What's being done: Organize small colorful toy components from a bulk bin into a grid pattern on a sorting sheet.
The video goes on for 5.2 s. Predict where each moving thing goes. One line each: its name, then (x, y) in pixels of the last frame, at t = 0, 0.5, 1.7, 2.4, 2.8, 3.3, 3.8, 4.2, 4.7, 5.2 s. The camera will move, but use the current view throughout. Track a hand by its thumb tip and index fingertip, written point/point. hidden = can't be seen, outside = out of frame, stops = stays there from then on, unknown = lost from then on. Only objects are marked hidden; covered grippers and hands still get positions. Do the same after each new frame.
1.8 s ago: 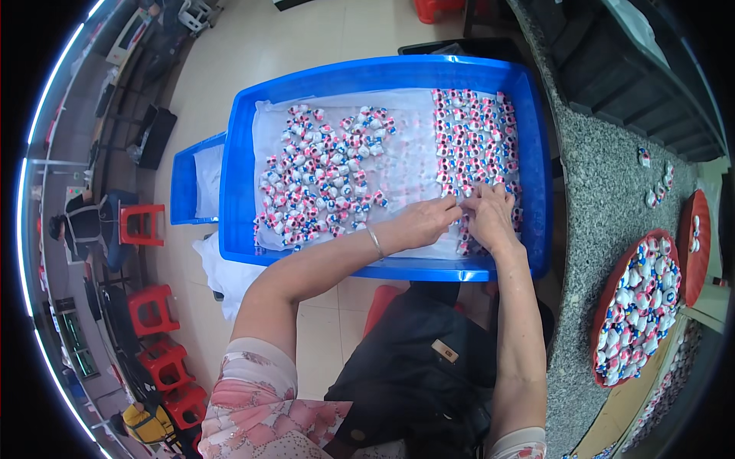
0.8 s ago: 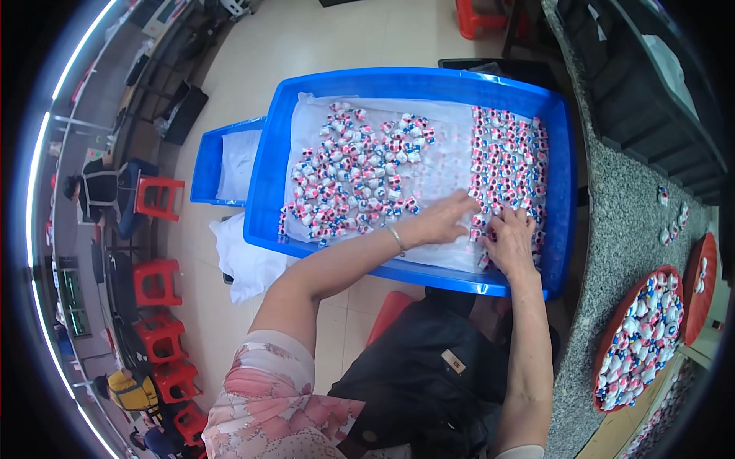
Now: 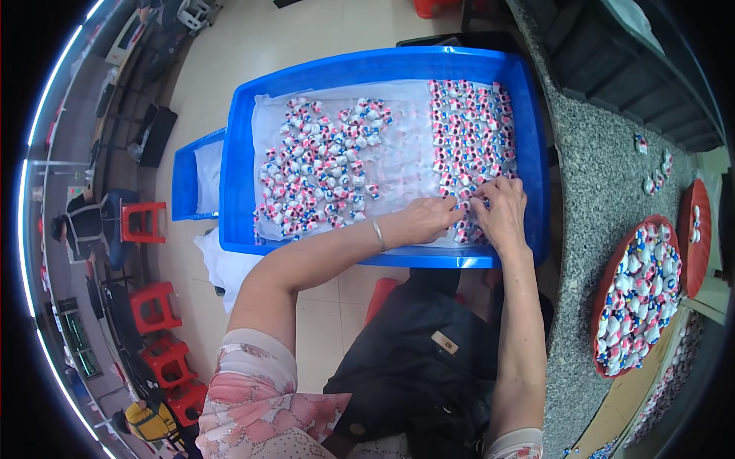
pink, white and blue toy figure: (372, 190) (381, 193) (449, 236) stops
pink, white and blue toy figure: hidden hidden (395, 113) (425, 87) (399, 83) (424, 87) stops
pink, white and blue toy figure: hidden hidden hidden hidden hidden (391, 98) (415, 99) (425, 97) stops
pink, white and blue toy figure: hidden hidden hidden hidden hidden hidden hidden (381, 105) (428, 111) (425, 106)
left hand: (443, 233)/(453, 218) (376, 194)/(381, 190) (394, 122)/(400, 116) (426, 94)/(424, 87) (402, 88)/(402, 84) (390, 108)/(388, 101) (417, 108)/(421, 93) (385, 119)/(385, 112) (430, 119)/(430, 108) (390, 139)/(385, 129)
right hand: (474, 204)/(480, 196) (478, 201)/(483, 194) (471, 195)/(474, 190) (447, 135)/(440, 112) (440, 111)/(430, 91) (455, 131)/(443, 112) (438, 118)/(426, 101) (449, 135)/(438, 111) stops

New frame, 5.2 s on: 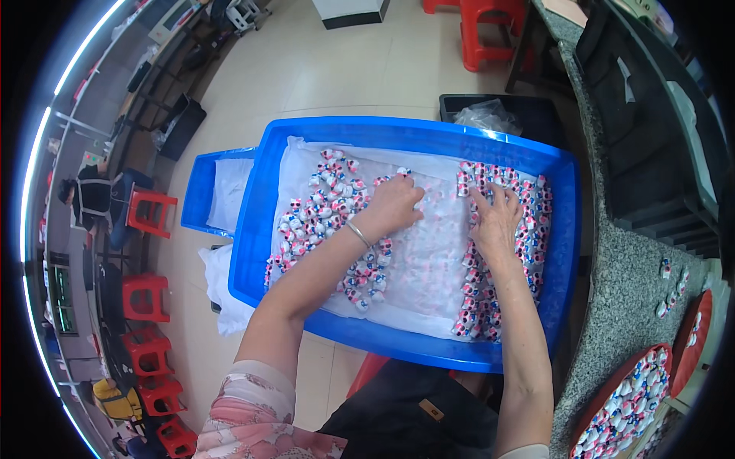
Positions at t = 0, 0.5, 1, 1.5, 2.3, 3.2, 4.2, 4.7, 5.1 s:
pink, white and blue toy figure: (415, 203) (459, 200) (462, 203) (462, 203) (462, 203) (462, 203) (462, 203) (462, 203) hidden
pink, white and blue toy figure: hidden hidden (440, 210) (450, 219) (460, 221) (460, 221) (460, 221) (460, 221) hidden
pink, white and blue toy figure: hidden hidden hidden hidden (393, 210) (459, 240) (459, 240) (459, 240) hidden
pink, white and blue toy figure: hidden hidden hidden hidden hidden (396, 216) (456, 263) stops
pink, white and blue toy figure: hidden hidden hidden hidden hidden hidden (401, 189) (468, 253) (458, 264)
left hand: (418, 214)/(415, 201) (463, 206)/(461, 194) (443, 207)/(444, 189) (444, 222)/(448, 211) (386, 204)/(392, 198) (393, 220)/(396, 213) (397, 205)/(402, 196) (451, 272)/(458, 262) (418, 244)/(423, 238)
right hand: (484, 220)/(474, 191) (490, 232)/(485, 209) (486, 235)/(474, 205) (497, 245)/(491, 223) (488, 248)/(478, 218) (485, 253)/(475, 230) (486, 266)/(474, 242) (488, 276)/(477, 261) (481, 284)/(467, 272)

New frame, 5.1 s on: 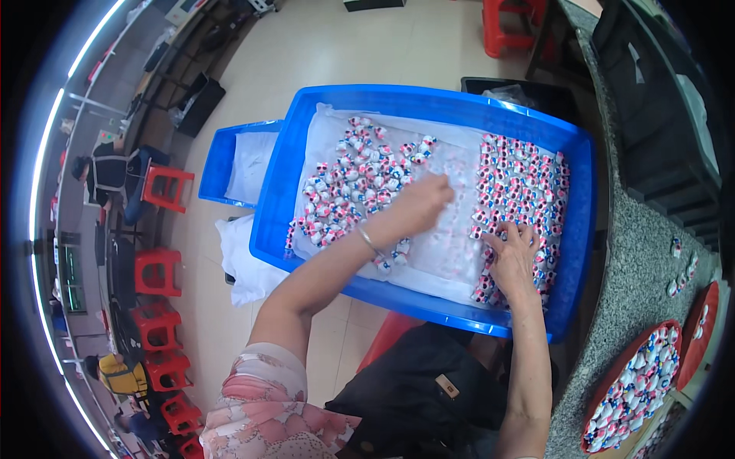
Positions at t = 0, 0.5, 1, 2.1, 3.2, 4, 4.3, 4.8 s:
pink, white and blue toy figure: hidden (445, 225) (474, 245) hidden hidden hidden hidden hidden
pink, white and blue toy figure: hidden hidden (410, 208) (474, 254) (476, 253) hidden hidden hidden
pink, white and blue toy figure: hidden hidden hidden hidden (420, 210) (467, 265) (474, 269) (477, 254)
left hand: (439, 209)/(445, 203) (438, 228)/(447, 223) (467, 257)/(478, 243) (468, 258)/(472, 248) (406, 224)/(411, 220) (464, 277)/(477, 262) (466, 277)/(481, 265) (424, 248)/(435, 236)
right hand: (500, 252)/(486, 240) (511, 245)/(499, 230) (496, 262)/(482, 247) (491, 260)/(481, 245) (493, 255)/(499, 235) (496, 282)/(495, 270) (501, 284)/(500, 271) (491, 283)/(483, 272)

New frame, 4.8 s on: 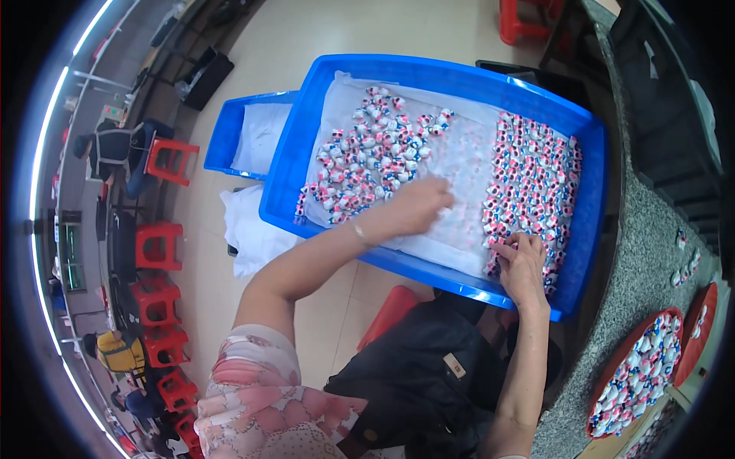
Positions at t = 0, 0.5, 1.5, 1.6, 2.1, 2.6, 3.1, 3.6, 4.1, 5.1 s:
pink, white and blue toy figure: hidden (412, 181) (484, 252) (485, 252) (481, 252) hidden hidden hidden hidden hidden
pink, white and blue toy figure: hidden hidden hidden hidden (424, 191) (474, 268) stops
pink, white and blue toy figure: hidden hidden hidden hidden hidden hidden hidden (443, 122) (482, 116) (487, 112)
left hand: (436, 219)/(447, 208) (400, 201)/(410, 195) (476, 262)/(486, 245) (476, 262)/(488, 245) (411, 209)/(422, 202) (469, 272)/(481, 266) (437, 168)/(443, 161) (437, 151)/(445, 142) (486, 125)/(487, 115) (442, 227)/(460, 202)
right hand: (501, 258)/(493, 246) (513, 258)/(506, 241) (502, 270)/(488, 263) (502, 270)/(488, 262) (504, 264)/(492, 254) (509, 266)/(503, 249) (506, 241)/(502, 226) (501, 189)/(499, 177) (509, 167)/(502, 146) (504, 169)/(496, 150)

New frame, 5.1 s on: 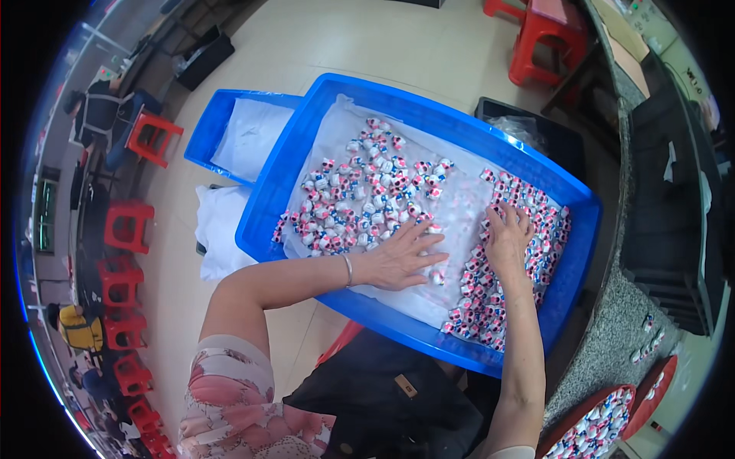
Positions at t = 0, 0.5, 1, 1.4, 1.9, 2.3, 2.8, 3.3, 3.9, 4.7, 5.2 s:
pink, white and blue toy figure: hidden (439, 182) (481, 176) (487, 181) (492, 180) (492, 180) (492, 180) (492, 180) (492, 180) hidden hidden
pink, white and blue toy figure: hidden (445, 243) (445, 243) (445, 243) (454, 240) (465, 212) (480, 190) (485, 191) (485, 191) hidden hidden
pink, white and blue toy figure: hidden hidden hidden hidden hidden hidden hidden (447, 162) (477, 201) (480, 199) hidden
pink, white and blue toy figure: hidden hidden hidden hidden hidden hidden hidden hidden (437, 170) (461, 178) (476, 215)
left hand: (423, 280)/(445, 260) (425, 203)/(431, 201) (483, 187)/(484, 178) (486, 183)/(481, 180) (459, 229)/(461, 222) (463, 227)/(466, 218) (483, 188)/(477, 183) (446, 167)/(444, 156) (473, 198)/(473, 195) (455, 183)/(462, 171) (478, 218)/(473, 213)
right hand: (495, 230)/(491, 211) (498, 240)/(492, 218) (496, 218)/(492, 195) (491, 201)/(495, 190) (491, 193)/(498, 180) (499, 202)/(505, 187) (494, 210)/(493, 195) (497, 220)/(497, 202) (493, 225)/(488, 207) (487, 225)/(483, 206) (496, 226)/(491, 207)

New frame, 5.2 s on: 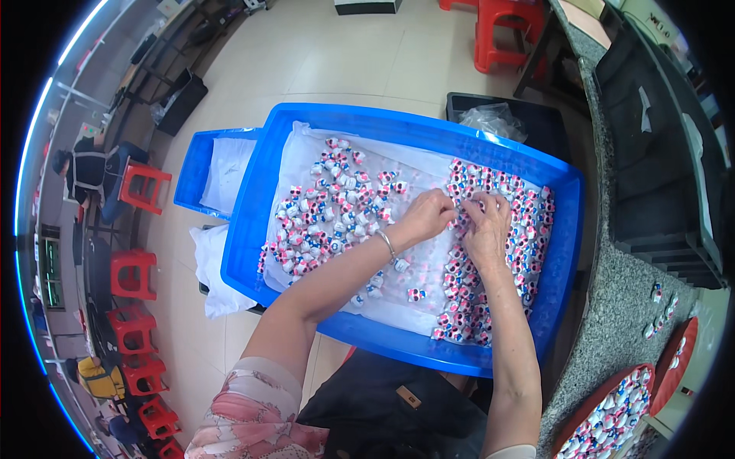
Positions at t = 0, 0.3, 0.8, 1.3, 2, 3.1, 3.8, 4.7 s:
pink, white and blue toy figure: (400, 187) (400, 187) (410, 181) (445, 229) (451, 225) (449, 226) hidden hidden
pink, white and blue toy figure: hidden hidden hidden hidden hidden (412, 262) (445, 241) hidden
pink, white and blue toy figure: (416, 295) (416, 295) (416, 295) (416, 295) (416, 295) (416, 295) (416, 295) (448, 254)
left hand: (454, 216)/(449, 212) (446, 206)/(444, 202) (407, 189)/(414, 182) (443, 241)/(447, 230) (438, 237)/(452, 229) (400, 271)/(406, 267) (443, 250)/(453, 236) (438, 258)/(446, 247)
right hand: (474, 221)/(464, 203) (464, 236)/(453, 218) (460, 226)/(459, 213) (484, 241)/(486, 226) (477, 244)/(478, 230) (474, 241)/(478, 231) (472, 263)/(460, 242) (469, 278)/(457, 261)

